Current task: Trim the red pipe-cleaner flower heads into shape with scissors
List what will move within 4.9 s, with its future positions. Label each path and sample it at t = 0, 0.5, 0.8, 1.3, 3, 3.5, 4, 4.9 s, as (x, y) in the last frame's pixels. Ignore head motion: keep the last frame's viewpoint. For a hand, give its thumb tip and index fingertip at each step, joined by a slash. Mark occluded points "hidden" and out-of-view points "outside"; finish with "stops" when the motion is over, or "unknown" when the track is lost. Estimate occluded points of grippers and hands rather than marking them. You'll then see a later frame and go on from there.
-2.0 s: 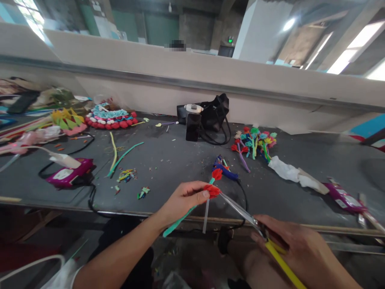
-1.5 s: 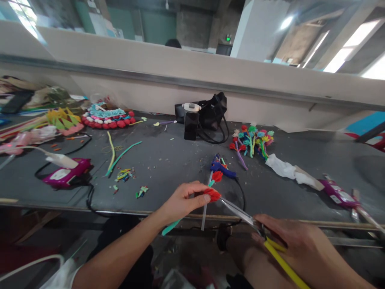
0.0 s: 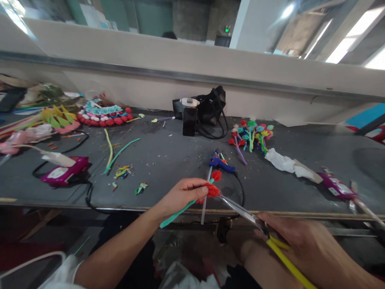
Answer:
yellow-handled scissors: (263, 229) (265, 239) (256, 262) (253, 256) hidden (250, 247) (251, 249) (252, 246)
red pipe-cleaner flower sprig with green stem: (203, 194) (206, 199) (212, 214) (208, 201) (199, 177) (211, 185) (207, 182) (212, 177)
left hand: (211, 190)/(217, 191) (215, 199)/(221, 201) (220, 215)/(224, 218) (216, 201)/(220, 201) (202, 189)/(205, 183) (211, 200)/(217, 199) (208, 193)/(210, 187) (210, 194)/(214, 197)
right hand: (263, 230)/(258, 225) (273, 244)/(261, 241) (259, 273)/(257, 274) (248, 261)/(248, 260) unknown

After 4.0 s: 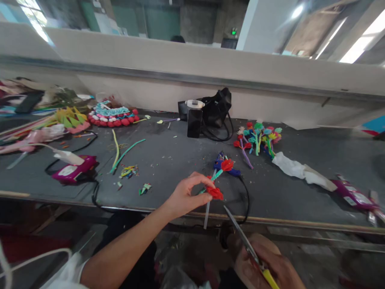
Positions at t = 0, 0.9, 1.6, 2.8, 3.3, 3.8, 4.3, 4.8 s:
yellow-handled scissors: (256, 258) (258, 255) (257, 251) hidden (260, 257) (262, 258) (265, 260) (260, 253)
left hand: (212, 196)/(214, 190) (214, 197)/(217, 201) (215, 198)/(217, 199) (210, 199)/(212, 203) (211, 198)/(215, 206) (214, 205)/(216, 208) (215, 205)/(221, 211) (219, 205)/(221, 207)
right hand: (243, 266)/(245, 266) (248, 263)/(247, 275) (244, 253)/(247, 261) unknown

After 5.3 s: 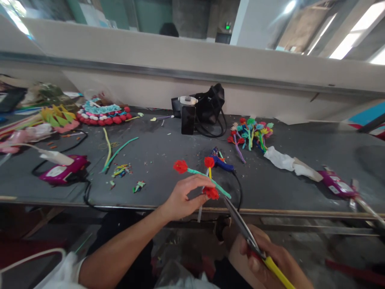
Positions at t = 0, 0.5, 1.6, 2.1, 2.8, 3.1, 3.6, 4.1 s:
yellow-handled scissors: (255, 246) (253, 249) (247, 245) (254, 223) (222, 187) (231, 187) (215, 202) (216, 203)
red pipe-cleaner flower sprig with green stem: (206, 177) (205, 178) (207, 181) (203, 185) (201, 198) (201, 192) (194, 183) (196, 182)
left hand: (209, 198)/(215, 189) (209, 198)/(217, 195) (207, 198)/(221, 198) (200, 182)/(199, 173) (209, 188)/(209, 190) (201, 183)/(200, 179) (193, 174)/(190, 170) (196, 178)/(190, 173)
right hand: (247, 259)/(245, 261) (244, 260)/(244, 265) (238, 249)/(241, 256) (238, 222)/(238, 212) (207, 185)/(207, 185) (217, 184)/(217, 183) (214, 199)/(214, 191) (219, 200)/(216, 192)

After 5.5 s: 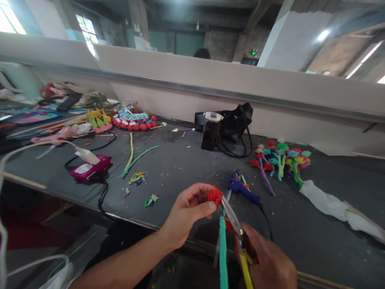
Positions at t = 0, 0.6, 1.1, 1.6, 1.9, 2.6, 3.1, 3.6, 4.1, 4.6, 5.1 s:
yellow-handled scissors: (241, 241) (241, 242) (248, 237) (245, 240) (246, 242) (261, 253) (241, 241) (237, 242) (241, 241) (239, 239) (238, 238)
red pipe-cleaner flower sprig with green stem: (221, 217) (224, 219) (225, 219) (221, 216) (221, 212) (213, 200) (217, 200) (217, 197) (215, 198) (215, 201) (217, 203)
left hand: (219, 204)/(217, 196) (223, 208)/(221, 201) (223, 209)/(221, 201) (219, 204)/(218, 194) (219, 206)/(213, 193) (217, 200)/(204, 192) (218, 205)/(208, 203) (216, 202)/(214, 190) (216, 205)/(216, 194) stops
right hand: (242, 239)/(238, 227) (245, 241)/(239, 227) (243, 240)/(243, 227) (243, 241)/(241, 229) (244, 245)/(242, 230) (254, 243)/(258, 226) (241, 240)/(241, 228) stops

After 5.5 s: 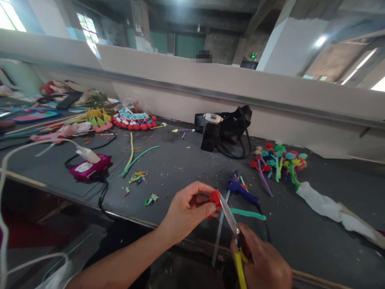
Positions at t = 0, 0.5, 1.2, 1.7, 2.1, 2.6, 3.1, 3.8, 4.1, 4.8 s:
red pipe-cleaner flower sprig with green stem: (217, 202) (217, 200) (213, 195) (213, 197) (214, 219) (212, 221) (210, 220) (208, 201) (204, 199) (196, 204)
left hand: (224, 207)/(216, 197) (219, 204)/(213, 188) (216, 204)/(209, 197) (213, 203)/(210, 202) (216, 207)/(212, 203) (216, 206)/(211, 204) (216, 206)/(211, 201) (212, 205)/(213, 196) (208, 205)/(212, 198) (203, 200)/(215, 200)
right hand: (239, 238)/(238, 227) (239, 236)/(242, 229) (236, 238)/(235, 227) (234, 238)/(235, 225) (235, 245)/(233, 226) (236, 239)/(234, 226) (236, 235)/(236, 234) (234, 241)/(234, 231) (237, 239)/(238, 228) (235, 244)/(233, 234)

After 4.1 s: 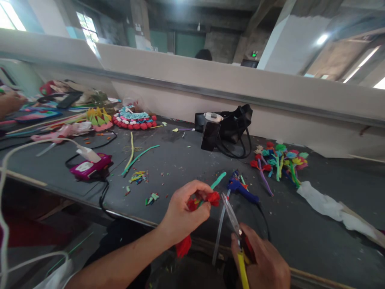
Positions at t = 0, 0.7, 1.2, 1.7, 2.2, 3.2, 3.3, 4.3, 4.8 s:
yellow-handled scissors: (240, 240) (237, 243) (239, 248) (243, 250) (243, 256) (246, 252) (244, 251) (243, 258) (241, 257)
red pipe-cleaner flower sprig with green stem: (205, 198) (196, 203) (196, 202) (202, 205) (203, 207) (203, 211) stops
left hand: (208, 204)/(213, 197) (203, 199)/(216, 199) (203, 199)/(213, 202) (210, 201)/(218, 197) (201, 195)/(214, 200) (202, 197)/(214, 202) (204, 199)/(215, 205) stops
right hand: (238, 238)/(238, 227) (235, 243)/(233, 233) (228, 245)/(227, 253) (230, 246)/(229, 255) (238, 254)/(235, 242) (246, 253)/(243, 244) (246, 253)/(243, 244) (247, 259)/(239, 251) (243, 259)/(235, 256)

